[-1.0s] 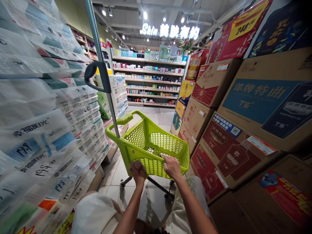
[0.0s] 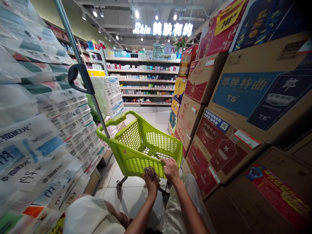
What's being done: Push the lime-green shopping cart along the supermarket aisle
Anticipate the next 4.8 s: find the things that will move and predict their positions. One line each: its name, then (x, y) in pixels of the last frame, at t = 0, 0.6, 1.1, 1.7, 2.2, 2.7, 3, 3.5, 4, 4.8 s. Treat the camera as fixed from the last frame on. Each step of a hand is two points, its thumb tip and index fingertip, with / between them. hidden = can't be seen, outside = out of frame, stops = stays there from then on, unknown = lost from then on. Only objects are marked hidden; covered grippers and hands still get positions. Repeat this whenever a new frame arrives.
lime-green shopping cart: (143, 147) (143, 146) (145, 145) (145, 144) (139, 144) (135, 142) (136, 143) (136, 142) (140, 143) (142, 140)
small pink cleaning cloth: (150, 172) (126, 147) (162, 159) (150, 152) (116, 139) (123, 145) (139, 154) (140, 152) (109, 140) (126, 148)
left hand: (154, 173)/(151, 169) (130, 153)/(129, 145) (163, 168)/(166, 159) (148, 161)/(152, 152) (117, 146)/(119, 138) (123, 152)/(125, 145) (140, 161)/(142, 153) (138, 162)/(143, 153) (111, 147)/(110, 139) (129, 155)/(129, 146)
right hand: (166, 166)/(159, 160) (170, 166)/(163, 161) (188, 168)/(181, 159) (174, 170)/(168, 161) (147, 159)/(142, 153) (141, 158)/(137, 152) (160, 162)/(155, 157) (167, 167)/(162, 167) (169, 159)/(166, 163) (156, 149)/(152, 151)

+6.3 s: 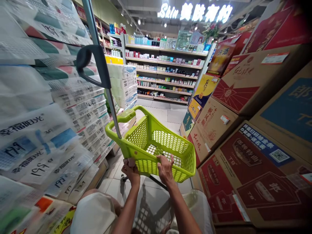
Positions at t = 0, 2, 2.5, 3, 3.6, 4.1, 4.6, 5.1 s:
lime-green shopping cart: (153, 144) (162, 155) (162, 156) (160, 154) (157, 154) (154, 156) (152, 163) (149, 163)
small pink cleaning cloth: (131, 162) hidden (143, 179) (138, 170) (131, 157) (124, 141) (121, 134) (121, 134)
right hand: (160, 163)/(155, 160) (165, 171)/(163, 163) (164, 175)/(162, 166) (161, 171)/(157, 161) (148, 173)/(147, 158) (151, 175)/(149, 170) (144, 185)/(139, 175) (153, 132)/(153, 123)

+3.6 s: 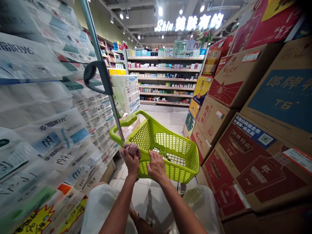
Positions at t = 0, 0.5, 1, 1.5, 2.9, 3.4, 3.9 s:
lime-green shopping cart: (156, 147) (154, 150) (152, 155) (149, 156) hidden (145, 161) (146, 162)
small pink cleaning cloth: (133, 150) (127, 136) (124, 131) (124, 132) (132, 128) (148, 123) (129, 128)
left hand: (132, 152)/(130, 146) (126, 142)/(127, 135) (123, 136)/(124, 131) (120, 136)/(124, 132) (130, 133)/(132, 130) (145, 126)/(147, 124) (128, 130)/(130, 130)
right hand: (149, 163)/(148, 150) (152, 165)/(150, 161) (146, 174)/(141, 166) (153, 129)/(153, 121) unknown

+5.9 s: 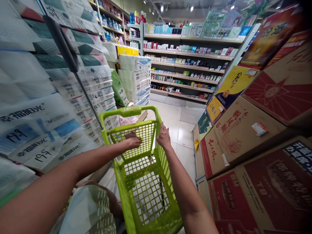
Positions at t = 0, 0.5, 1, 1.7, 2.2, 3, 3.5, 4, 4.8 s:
lime-green shopping cart: (142, 166) (142, 167) (144, 166) (145, 169) (143, 166) (145, 151) (154, 142) (157, 144) (160, 144)
small pink cleaning cloth: hidden (124, 134) (120, 134) (114, 133) (112, 144) (100, 132) (103, 125) (118, 130) (131, 153)
right hand: (160, 137)/(163, 121) (160, 136)/(163, 121) (162, 136)/(164, 121) (162, 136)/(163, 121) (120, 172)/(121, 155) (146, 171)/(133, 163) (153, 162)/(151, 152) (146, 156)/(145, 145) (153, 161)/(152, 150)

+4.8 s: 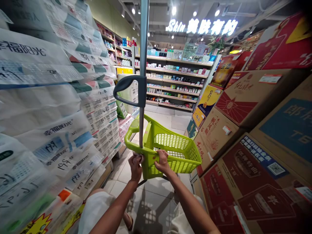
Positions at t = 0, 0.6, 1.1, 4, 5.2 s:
lime-green shopping cart: (162, 147) (163, 147) (165, 147) (171, 146) (172, 143)
small pink cleaning cloth: (138, 157) (142, 160) hidden (160, 156) (164, 146)

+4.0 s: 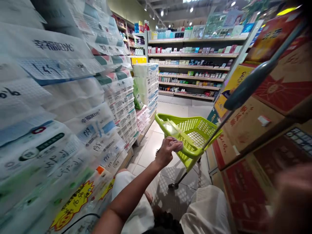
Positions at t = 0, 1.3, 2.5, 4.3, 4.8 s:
lime-green shopping cart: (189, 135) (190, 132) (188, 128) (185, 132) (185, 133)
small pink cleaning cloth: (177, 144) (181, 135) (171, 120) (169, 140) (163, 129)
left hand: (170, 149)/(182, 143) (175, 138)/(183, 130) (172, 122)/(176, 124) (170, 137)/(171, 136) (162, 132)/(163, 130)

